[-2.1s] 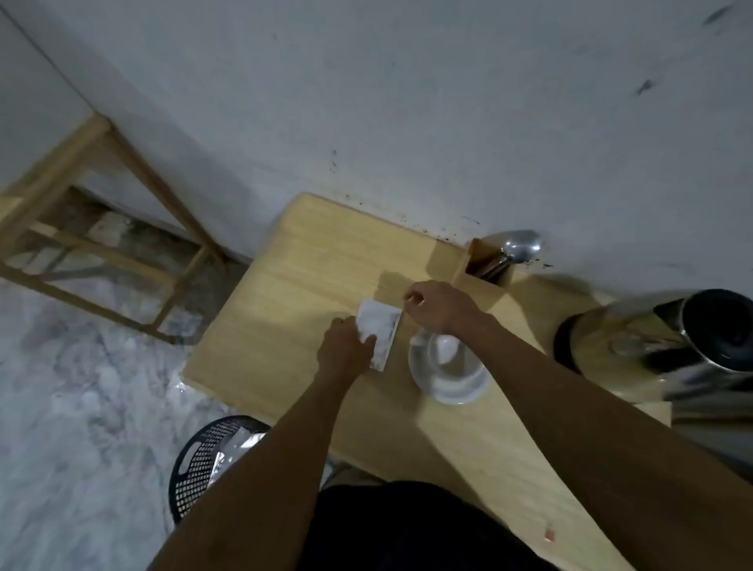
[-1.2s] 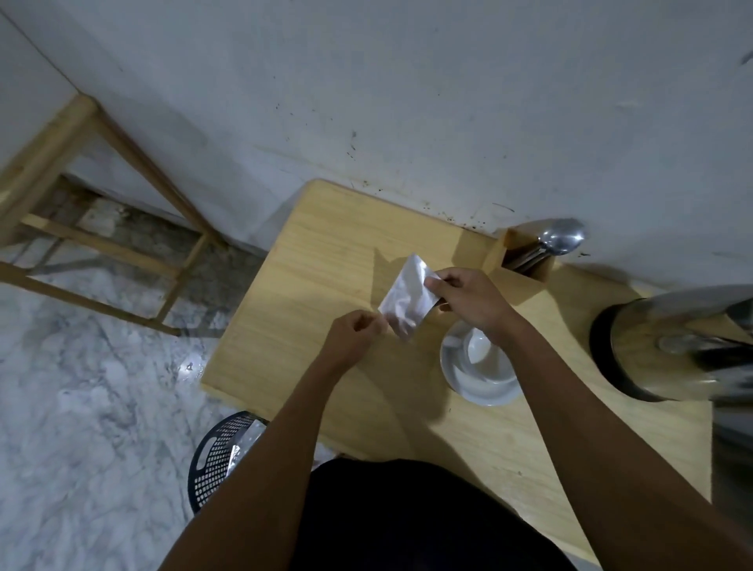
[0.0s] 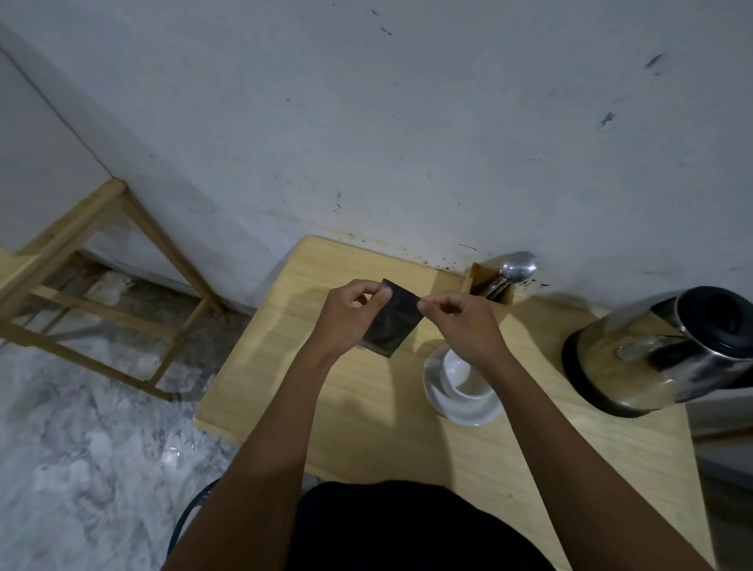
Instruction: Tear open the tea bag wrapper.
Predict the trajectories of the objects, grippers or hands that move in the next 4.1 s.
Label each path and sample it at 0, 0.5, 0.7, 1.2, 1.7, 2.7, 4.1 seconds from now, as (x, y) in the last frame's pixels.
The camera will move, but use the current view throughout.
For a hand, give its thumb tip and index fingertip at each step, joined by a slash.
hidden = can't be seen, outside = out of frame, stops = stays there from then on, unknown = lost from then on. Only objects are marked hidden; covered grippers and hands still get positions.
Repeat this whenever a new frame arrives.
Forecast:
silver foil sachet: (392, 319) (402, 324) (406, 328) (410, 320) (409, 319) (401, 323) (413, 320)
left hand: (386, 287)/(390, 290) (402, 291)/(404, 294) (403, 292)/(407, 296) (401, 286)/(409, 289) (407, 289)/(416, 295) (402, 275)/(414, 287) (415, 279)/(426, 282)
right hand: (419, 303)/(417, 302) (425, 307)/(421, 304) (427, 309)/(423, 309) (434, 300)/(431, 297) (422, 287)/(414, 275) (415, 277)/(410, 282) (428, 275)/(424, 270)

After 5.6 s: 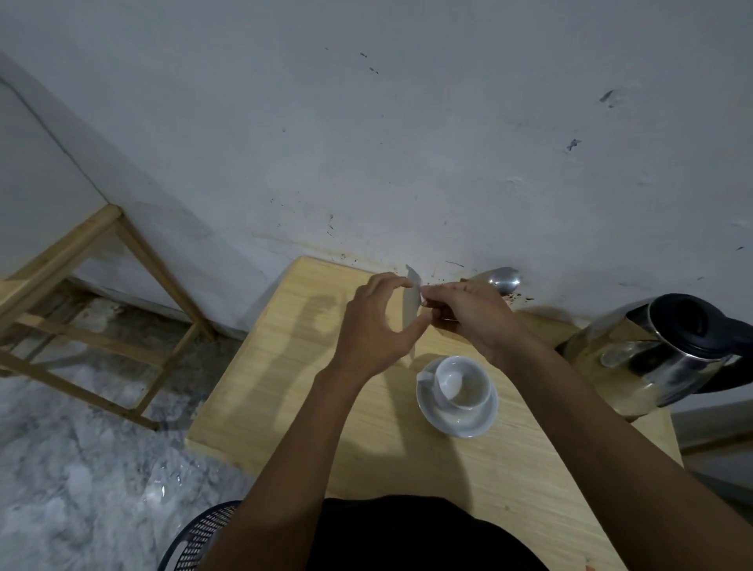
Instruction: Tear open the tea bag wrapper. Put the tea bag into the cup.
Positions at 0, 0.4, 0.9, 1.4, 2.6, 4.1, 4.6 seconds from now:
silver foil sachet: (412, 306) (405, 321) (398, 337) (403, 331) (410, 324) (363, 343) (400, 352)
left hand: (430, 314)/(413, 283) (408, 295)/(414, 305) (411, 292)/(420, 297) (411, 284)/(422, 293) (414, 282)/(421, 295) (356, 311)/(363, 325) (389, 315)/(401, 324)
right hand: (423, 290)/(418, 301) (425, 270)/(426, 279) (416, 288)/(411, 286) (419, 285)/(418, 288) (419, 283)/(417, 281) (393, 344)/(392, 344) (437, 347)/(417, 347)

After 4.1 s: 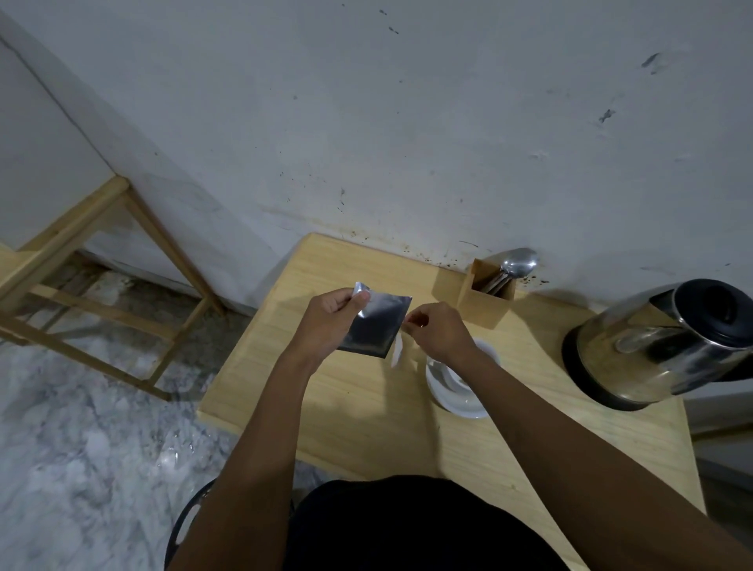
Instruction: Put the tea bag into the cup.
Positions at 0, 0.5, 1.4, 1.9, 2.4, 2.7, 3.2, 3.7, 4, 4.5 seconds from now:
silver foil sachet: (374, 323) (413, 333) (529, 374) (503, 355) (496, 351) (499, 348) (492, 348) (488, 353) (484, 354) (484, 346)
left hand: (369, 289)/(376, 304) (403, 295)/(414, 304) (463, 341)/(458, 332) (437, 359)/(448, 352) (435, 359)/(446, 354) (436, 358)/(446, 352) (436, 357)/(444, 350) (438, 357)/(447, 350) (460, 351)/(462, 343) (460, 348)/(461, 349)
right hand: (404, 324)/(403, 324) (451, 328)/(430, 327) (543, 391)/(567, 382) (530, 358)/(526, 344) (520, 351)/(523, 330) (520, 347)/(522, 333) (514, 346)/(518, 332) (513, 351)/(512, 347) (501, 350)/(501, 346) (510, 353)/(510, 349)

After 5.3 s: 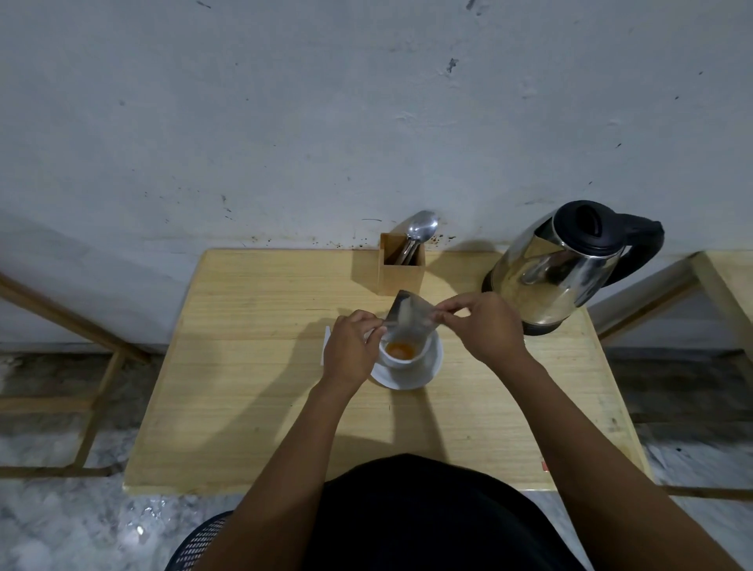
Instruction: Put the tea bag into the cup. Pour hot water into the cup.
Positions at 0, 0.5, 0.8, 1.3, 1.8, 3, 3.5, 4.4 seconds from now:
silver foil sachet: (411, 318) (412, 317) (413, 315) (410, 327) (394, 329) (337, 344) stops
left hand: (381, 325)/(383, 323) (383, 324)/(385, 322) (384, 323)/(386, 321) (371, 302)/(386, 339) (380, 319)/(384, 331) (345, 363)/(337, 344) (378, 325)/(373, 319) (376, 330)/(375, 334)
right hand: (430, 315)/(433, 314) (432, 310)/(435, 309) (436, 306)/(439, 306) (440, 338)/(439, 334) (416, 325)/(406, 321) (383, 349)/(404, 311) (435, 334)/(433, 323) (606, 215)/(600, 210)

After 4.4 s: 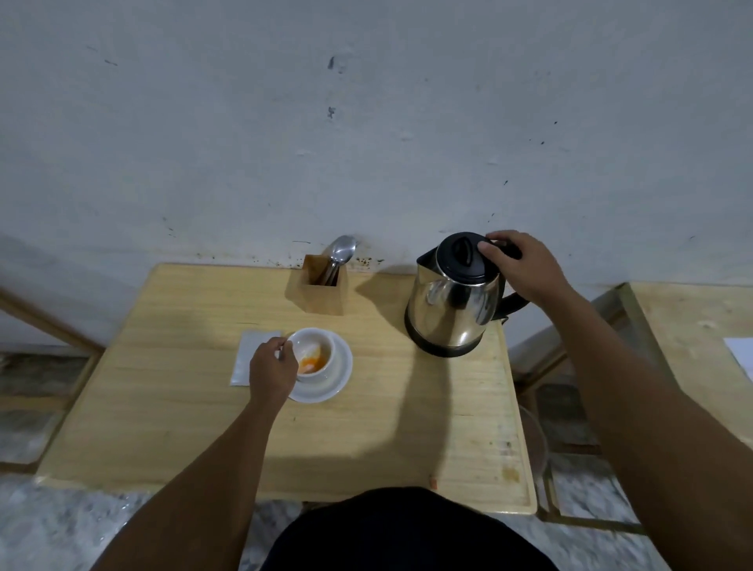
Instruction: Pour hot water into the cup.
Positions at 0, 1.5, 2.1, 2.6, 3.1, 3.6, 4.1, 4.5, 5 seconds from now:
steel electric kettle: (455, 294) (441, 281) (387, 312) (375, 318) (377, 308) (376, 299) (374, 290) (380, 282) (384, 280)
right hand: (480, 245)/(484, 240) (467, 240)/(519, 257) (352, 264)/(412, 258) (312, 281)/(364, 260) (308, 283)/(348, 252) (303, 281)/(334, 242) (296, 276)/(324, 232) (301, 270)/(329, 223) (305, 268)/(334, 223)

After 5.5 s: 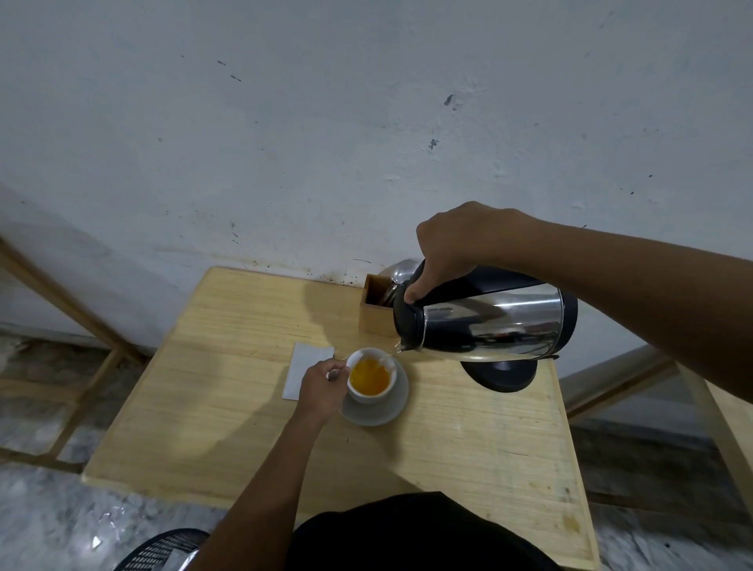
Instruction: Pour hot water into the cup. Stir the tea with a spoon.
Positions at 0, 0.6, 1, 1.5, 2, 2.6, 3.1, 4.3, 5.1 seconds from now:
steel electric kettle: (482, 316) (480, 322) (472, 340) (511, 333) (523, 329) stops
metal spoon: hidden hidden hidden hidden hidden hidden hidden (398, 275) (401, 352)
right hand: (405, 296)/(434, 251) (410, 295)/(453, 263) (456, 287)/(515, 284) (579, 282)/(598, 326) (602, 293)/(606, 334) (602, 278)/(604, 321) (529, 287)/(525, 285) (407, 274)/(408, 284) (408, 368)/(398, 361)

